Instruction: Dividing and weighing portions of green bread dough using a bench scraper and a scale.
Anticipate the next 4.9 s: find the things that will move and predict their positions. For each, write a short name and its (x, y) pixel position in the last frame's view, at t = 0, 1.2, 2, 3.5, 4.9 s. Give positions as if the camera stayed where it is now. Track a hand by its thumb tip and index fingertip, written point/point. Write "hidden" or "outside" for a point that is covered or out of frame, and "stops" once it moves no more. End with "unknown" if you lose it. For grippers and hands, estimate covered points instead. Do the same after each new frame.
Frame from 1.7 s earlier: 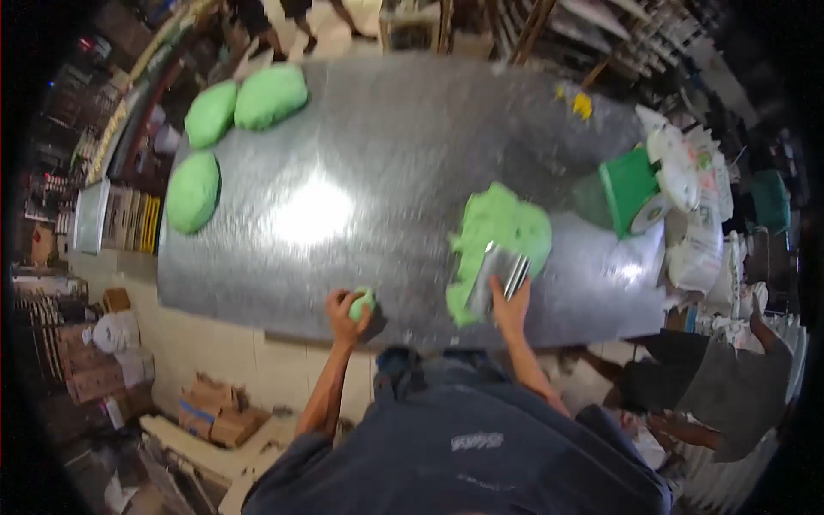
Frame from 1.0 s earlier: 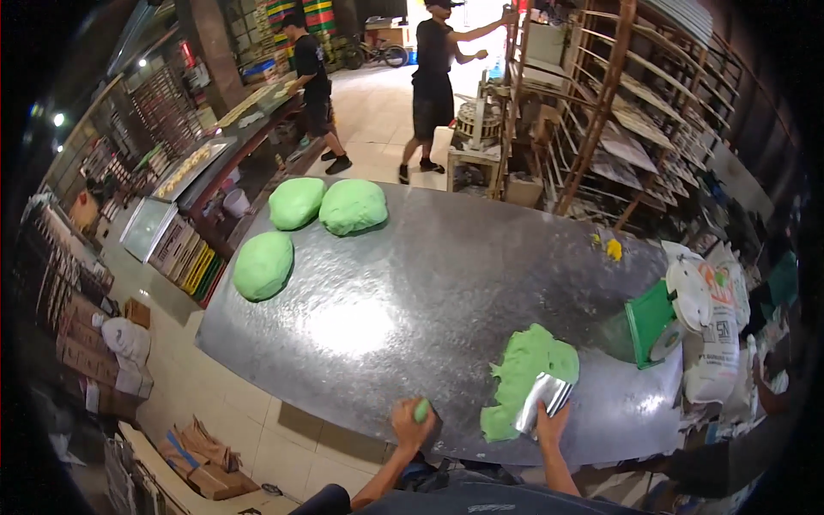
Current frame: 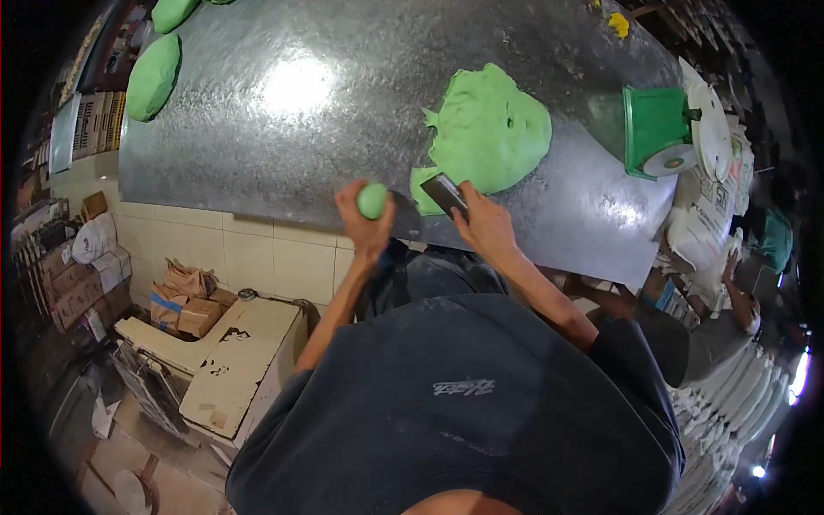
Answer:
metal bench scraper: (444, 194) (488, 177) (465, 190) (424, 139) (473, 190)
small green dough ball: (372, 201) (288, 162) (264, 172) stops
small green dough ball: hidden hidden (432, 204) (387, 131) (218, 178)
left hand: (396, 200)/(369, 179) (302, 158)/(282, 155) (418, 231)/(413, 215) (391, 124)/(377, 116) (223, 187)/(206, 176)
right hand: (458, 213)/(465, 191) (487, 185)/(504, 168) (476, 199)/(482, 180) (424, 144)/(448, 128) (470, 188)/(507, 175)

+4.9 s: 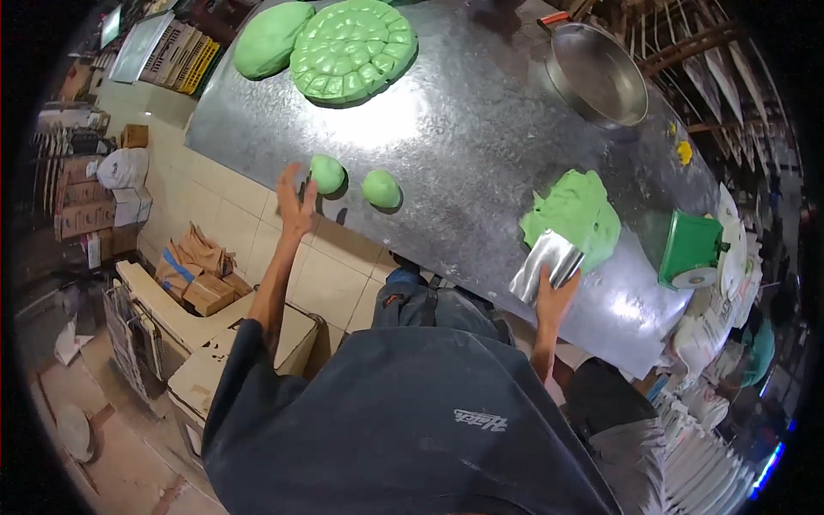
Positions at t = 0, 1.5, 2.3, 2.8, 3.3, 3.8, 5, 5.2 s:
metal bench scraper: (546, 265) (517, 230) (563, 293) (597, 260) (538, 264) (579, 166) (531, 216) (567, 254)
small green dough ball: hidden (502, 221) (468, 195) (488, 239) (269, 159) stops
left hand: (315, 183)/(300, 164) (495, 226)/(483, 210) (478, 209)/(471, 189) (488, 250)/(482, 220) (264, 161)/(243, 156) (515, 134)/(508, 123) (470, 144)/(457, 127) (458, 117)/(452, 116)
right hand: (547, 264)/(574, 260) (504, 236)/(524, 233) (566, 291)/(581, 288) (597, 259)/(612, 258) (538, 262)/(564, 259) (569, 184)/(589, 179) (528, 216)/(553, 217) (567, 250)/(588, 255)

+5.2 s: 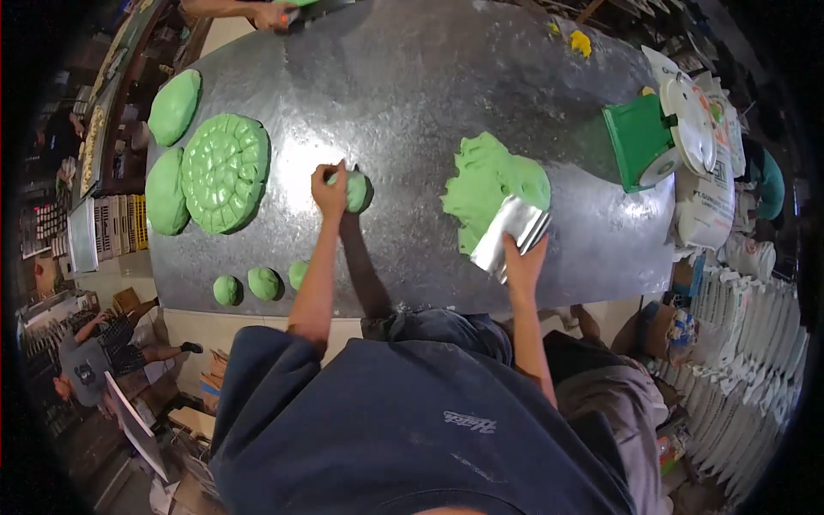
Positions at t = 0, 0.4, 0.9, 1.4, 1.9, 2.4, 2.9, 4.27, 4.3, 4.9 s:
metal bench scraper: (510, 236) (521, 220) (467, 205) (471, 223) (522, 231) (497, 240) (527, 222) (440, 173) (431, 178) (522, 248)
small green dough ball: (352, 191) (386, 212) (441, 191) (363, 193) (415, 223) (306, 227) (204, 293) stops
small green dough ball: hidden hidden hidden hidden hidden hidden hidden (413, 154) (398, 159) (390, 232)
left hand: (346, 167)/(342, 167) (409, 217)/(392, 202) (447, 195)/(431, 177) (342, 188)/(335, 180) (428, 218)/(410, 205) (324, 222)/(299, 213) (214, 229)/(198, 236) (407, 149)/(393, 155) (393, 155)/(380, 155) (396, 226)/(389, 213)
right hand: (506, 234)/(535, 224) (517, 222)/(541, 206) (471, 225)/(483, 208) (460, 228)/(491, 210) (519, 235)/(542, 215) (493, 241)/(519, 221) (522, 221)/(553, 206) (452, 169)/(486, 164) (443, 178)/(481, 167) (522, 241)/(550, 234)

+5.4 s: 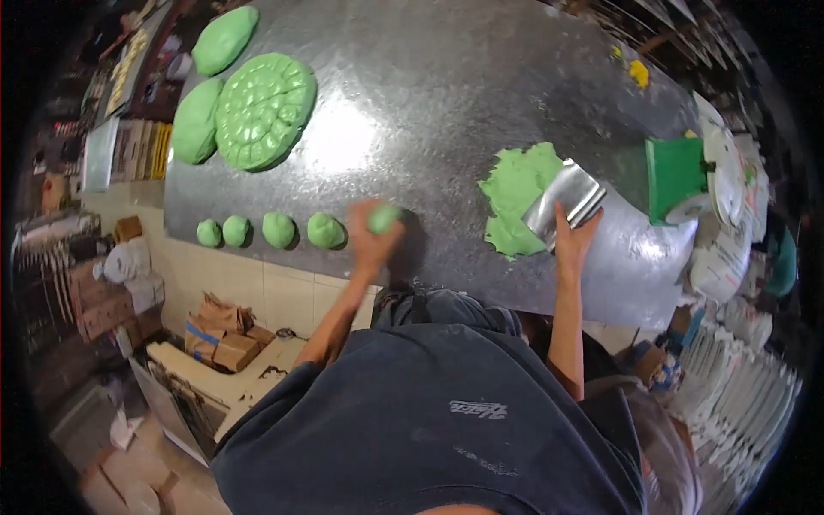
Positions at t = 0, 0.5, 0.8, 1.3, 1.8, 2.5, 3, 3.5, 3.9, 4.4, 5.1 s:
metal bench scraper: (564, 201) (525, 149) (520, 141) (499, 179) (535, 266) (504, 198) (511, 217) (544, 288) (561, 262) (558, 232) (570, 261)
small green dough ball: (382, 219) (306, 174) stops
small green dough ball: hidden hidden hidden (462, 181) (404, 174) (470, 188) (388, 175) (420, 228) (385, 219) (426, 256) (264, 190)
left hand: (392, 223)/(376, 206) (384, 123)/(376, 113) (490, 157)/(494, 145) (463, 177)/(441, 176) (391, 150)/(391, 146) (474, 180)/(460, 168) (378, 162)/(378, 156) (433, 227)/(428, 213) (406, 235)/(383, 208) (430, 259)/(417, 234) (344, 219)/(341, 210)
right hand: (558, 205)/(589, 200) (513, 169)/(536, 156) (518, 152)/(545, 146) (482, 190)/(511, 185) (530, 263)/(554, 263) (493, 215)/(516, 203) (505, 219)/(529, 213) (544, 283)/(572, 281) (559, 265)/(579, 259) (556, 230)/(578, 220) (566, 262)/(587, 249)

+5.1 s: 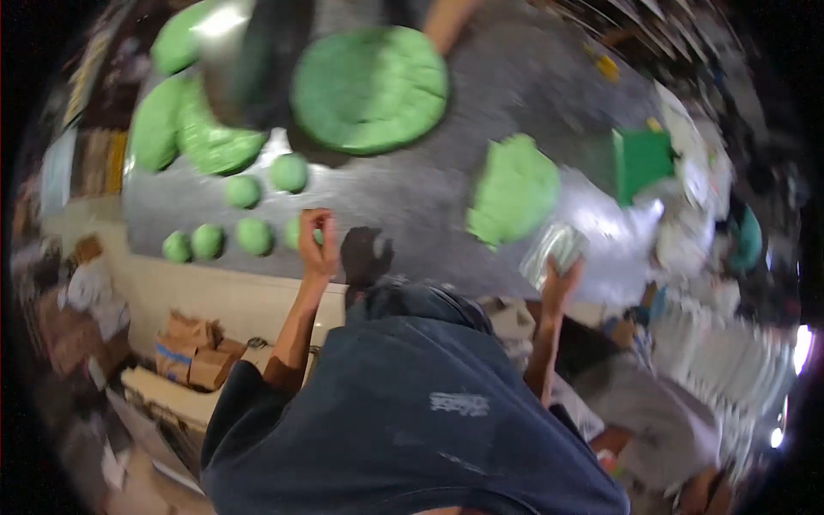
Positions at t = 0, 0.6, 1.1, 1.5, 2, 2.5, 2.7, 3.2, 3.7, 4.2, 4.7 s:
metal bench scraper: (554, 252) (462, 189) (501, 228) (443, 206) (528, 261) (548, 221) (556, 224) (492, 239) (533, 208) (484, 136) (498, 200)
small green dough ball: hidden hidden (474, 237) (405, 215) (434, 239) (413, 237) (374, 218) (329, 225) (242, 189) stops
left hand: (332, 218)/(328, 209) (441, 226)/(438, 216) (469, 257)/(470, 243) (408, 208)/(392, 212) (439, 236)/(435, 226) (422, 249)/(403, 222) (374, 204)/(364, 192) (337, 232)/(319, 213) (242, 162)/(228, 157) (465, 163)/(458, 149) (476, 202)/(465, 185)
right hand: (550, 254)/(569, 241) (474, 200)/(477, 185) (511, 241)/(512, 222) (446, 216)/(465, 205) (529, 258)/(545, 260) (548, 222)/(563, 218) (554, 220)/(570, 218) (490, 236)/(516, 226) (529, 216)/(557, 207) (486, 159)/(496, 144) (502, 220)/(514, 203)

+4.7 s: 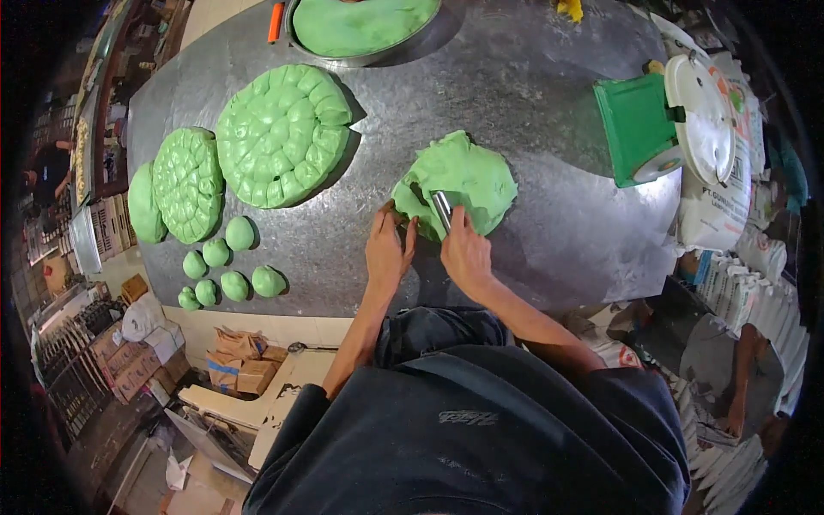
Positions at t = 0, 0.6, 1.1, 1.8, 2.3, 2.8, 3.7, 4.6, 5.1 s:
metal bench scraper: (442, 211) (442, 256) (439, 226) (483, 230) (520, 215) (521, 265) (430, 133) (406, 203) (533, 216)
large ragged green dough mass: (463, 180) (463, 180) (463, 180) (463, 180) (463, 180) (463, 180) (463, 180) (421, 273) (402, 256)
small green dough ball: (412, 206) (391, 251) (391, 224) (348, 235) (426, 285) (298, 235) (288, 251) stops
left hand: (411, 223)/(396, 206) (374, 253)/(356, 235) (390, 231)/(373, 207) (345, 221)/(339, 216) (429, 293)/(423, 269) (299, 237)/(285, 228) (382, 194)/(356, 180) (401, 285)/(389, 254) (384, 268)/(385, 245)
right hand: (451, 233)/(460, 210) (432, 268)/(463, 247) (435, 244)/(459, 226) (480, 239)/(509, 214) (511, 216)/(542, 193) (515, 263)/(547, 246) (448, 152)/(442, 131) (404, 223)/(421, 204) (519, 222)/(540, 224)

